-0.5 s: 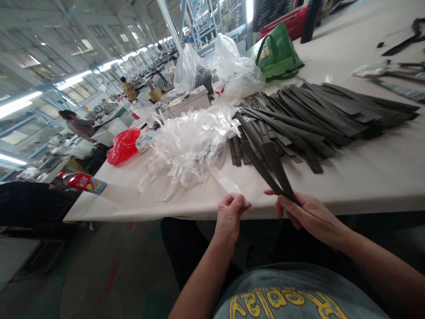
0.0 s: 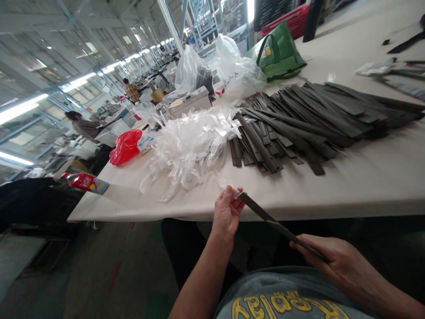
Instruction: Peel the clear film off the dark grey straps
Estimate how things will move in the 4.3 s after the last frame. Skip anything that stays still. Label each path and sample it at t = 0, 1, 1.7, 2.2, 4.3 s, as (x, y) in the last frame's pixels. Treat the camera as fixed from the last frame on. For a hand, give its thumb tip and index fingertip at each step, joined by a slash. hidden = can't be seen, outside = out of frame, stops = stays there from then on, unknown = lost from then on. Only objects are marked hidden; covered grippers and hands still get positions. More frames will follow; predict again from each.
dark grey strap: (274, 223) (253, 211) (253, 208) (253, 213) outside
dark grey strap: (299, 242) (275, 215) (271, 216) (273, 227) (308, 160)
clear film sleeve: (226, 186) (219, 177) (245, 199) (262, 222) outside
left hand: (229, 185)/(233, 192) (244, 201)/(245, 203) (250, 204)/(256, 203) (249, 206)/(255, 204) (255, 197)/(259, 201)
right hand: (296, 249)/(299, 255) (272, 233)/(281, 248) (267, 231)/(277, 250) (270, 239)/(279, 254) (310, 181)/(305, 191)

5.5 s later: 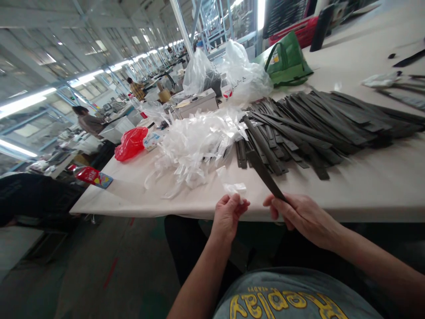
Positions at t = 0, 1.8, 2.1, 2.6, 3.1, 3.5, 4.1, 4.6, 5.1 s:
dark grey strap: (271, 183) (245, 209) (249, 209) (260, 199) outside outside hidden hidden hidden
clear film sleeve: (232, 187) (251, 215) (257, 215) (268, 206) outside hidden hidden hidden hidden
left hand: (238, 193)/(240, 200) (232, 196)/(237, 194) (231, 193)/(232, 186) (258, 204)/(257, 200) (259, 214)/(258, 213) (258, 221)/(261, 221) (218, 213)/(224, 211) (176, 192)/(176, 189) (199, 194)/(202, 191)
right hand: (270, 200)/(266, 210) (261, 226)/(266, 238) (263, 224)/(264, 234) (277, 210)/(276, 222) outside (265, 129)/(274, 122) unknown

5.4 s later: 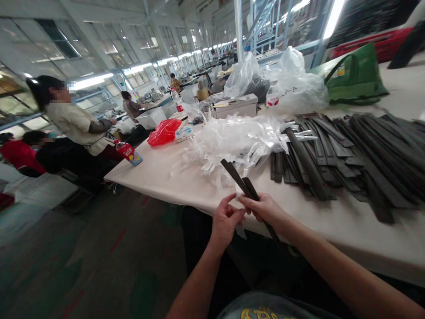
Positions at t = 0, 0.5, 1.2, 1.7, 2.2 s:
dark grey strap: (242, 185) (240, 176) (260, 212) (262, 227) (264, 228)
clear film sleeve: (238, 206) (250, 217) (218, 192) (232, 194) (222, 189)
left hand: (244, 208)/(236, 195) (254, 227)/(254, 225) (217, 200)/(219, 204) (235, 204)/(237, 207) (247, 208)/(248, 209)
right hand: (238, 198)/(243, 207) (243, 191)/(246, 195) (270, 221)/(272, 233) (296, 244)/(284, 235) (285, 254)/(285, 260)

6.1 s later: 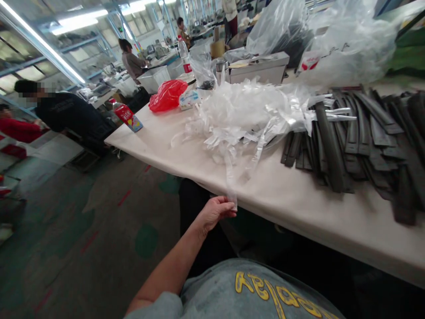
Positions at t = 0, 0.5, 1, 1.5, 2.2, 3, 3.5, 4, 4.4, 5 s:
dark grey strap: hidden (305, 241) (290, 226) (277, 214) (284, 215) outside hidden hidden hidden hidden
dark grey strap: hidden hidden hidden hidden hidden hidden hidden hidden (310, 200) (324, 225)
clear film sleeve: (231, 182) (226, 174) (245, 176) (260, 189) (291, 224) outside hidden hidden hidden hidden
clear film sleeve: (258, 155) (258, 155) (258, 155) (258, 155) (258, 155) (258, 155) (258, 155) (269, 152) (276, 171) (246, 164)
left hand: (236, 204)/(235, 204) (247, 193)/(244, 196) (265, 195)/(261, 197) (279, 214)/(277, 214) (264, 184)/(264, 180) (266, 190)/(262, 186) (247, 167)/(240, 166) (268, 169)/(263, 173) (288, 202)/(279, 199) (275, 194)/(266, 199)

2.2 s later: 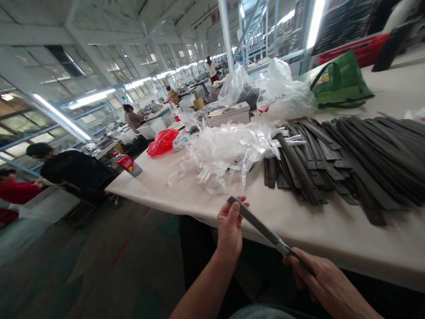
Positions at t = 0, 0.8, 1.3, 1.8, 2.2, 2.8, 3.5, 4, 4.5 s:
dark grey strap: (272, 237) (378, 202) hidden hidden hidden hidden hidden hidden hidden
dark grey strap: hidden hidden hidden hidden (288, 218) (305, 240) (290, 242) (275, 240) (265, 224)
clear film sleeve: (280, 245) (383, 206) hidden hidden hidden hidden hidden hidden hidden
clear film sleeve: (244, 172) (244, 172) (244, 172) (250, 179) (258, 196) (232, 193) (235, 198) (231, 199) (239, 194)
left hand: (245, 210)/(247, 206) (253, 215)/(251, 212) (235, 196)/(230, 195) (250, 194)/(248, 199) (270, 223)/(265, 222) (258, 217)/(255, 223) (256, 209)/(255, 211) (256, 214)/(254, 215) (263, 219)/(265, 216)
right hand: (287, 259)/(288, 271) outside/(418, 252) unknown

